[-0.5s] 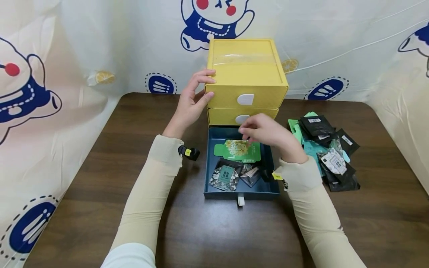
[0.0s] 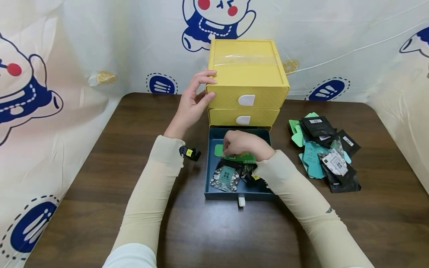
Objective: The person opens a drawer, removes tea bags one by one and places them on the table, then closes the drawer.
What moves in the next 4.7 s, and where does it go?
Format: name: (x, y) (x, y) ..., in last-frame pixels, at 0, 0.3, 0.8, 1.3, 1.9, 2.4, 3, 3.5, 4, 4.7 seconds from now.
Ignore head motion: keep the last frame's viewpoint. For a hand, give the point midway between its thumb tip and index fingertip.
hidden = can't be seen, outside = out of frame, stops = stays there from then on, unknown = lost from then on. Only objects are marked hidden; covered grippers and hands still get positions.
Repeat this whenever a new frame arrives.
floral tea bag with teal label: (227, 176) (226, 178) (223, 181) (223, 181) (225, 176) (243, 159) (312, 138) (329, 150) (343, 159) (344, 163)
right hand: (217, 155) (213, 161) (213, 165) (215, 166) (217, 159) (241, 142) (319, 128) unknown

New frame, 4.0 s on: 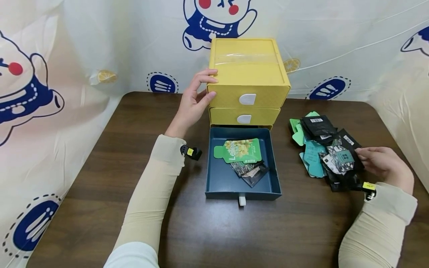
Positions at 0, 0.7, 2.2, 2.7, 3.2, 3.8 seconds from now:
right hand: (351, 152) (313, 123) (227, 150) (229, 148) (230, 145) (236, 139)

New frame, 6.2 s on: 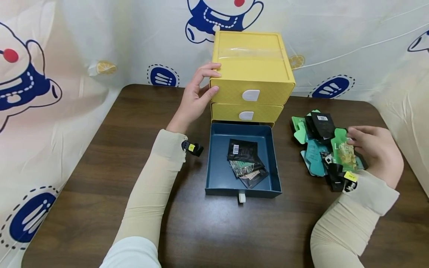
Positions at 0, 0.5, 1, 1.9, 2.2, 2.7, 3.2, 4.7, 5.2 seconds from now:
green bottle-shaped tea pouch: (345, 152) (350, 161) stops
black tea bag with barcode: (243, 150) (243, 150) (241, 152) (239, 154) (238, 156) (242, 155) (243, 149) (332, 124) (328, 132)
right hand: (345, 127) (260, 124) (230, 140) (228, 147) (228, 147) (236, 140) (242, 135) (343, 125) (345, 126)

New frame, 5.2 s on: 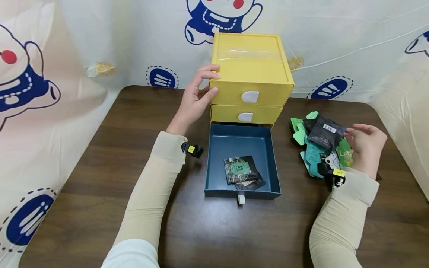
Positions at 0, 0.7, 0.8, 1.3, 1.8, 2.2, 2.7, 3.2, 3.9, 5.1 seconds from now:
leaf-patterned tea bag with green label: (240, 168) (240, 168) (240, 168) (240, 168) (240, 169) (240, 169) (239, 171) (241, 168) (255, 151) (339, 145)
right hand: (344, 127) (298, 98) (282, 100) (228, 135) (231, 160) (238, 165) (240, 160) (238, 152) (254, 134) (348, 142)

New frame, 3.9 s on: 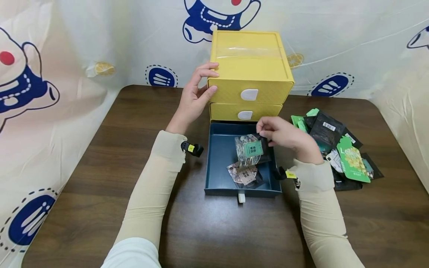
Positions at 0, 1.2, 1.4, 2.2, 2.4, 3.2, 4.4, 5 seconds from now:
leaf-patterned tea bag with green label: (252, 150) (338, 142) (337, 146) (346, 159) stops
pink floral tea bag: (245, 174) (245, 174) (245, 174) (245, 174) (245, 174) (243, 171) (244, 166) (247, 157)
right hand: (254, 133) (349, 140) (348, 143) (321, 115) (288, 116) (225, 159) (231, 156) (236, 140)

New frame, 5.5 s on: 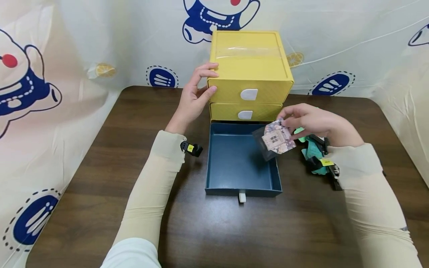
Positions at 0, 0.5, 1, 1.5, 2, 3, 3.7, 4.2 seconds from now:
blue drawer: (243, 162) (243, 162) (243, 162) (243, 162) (243, 162) (244, 156) (242, 144) (241, 143)
pink floral tea bag: (275, 140) (310, 148) (303, 159) (287, 179) stops
right hand: (274, 124) (315, 135) (317, 143) (285, 157) (264, 156) (267, 149) (265, 132) (268, 159)

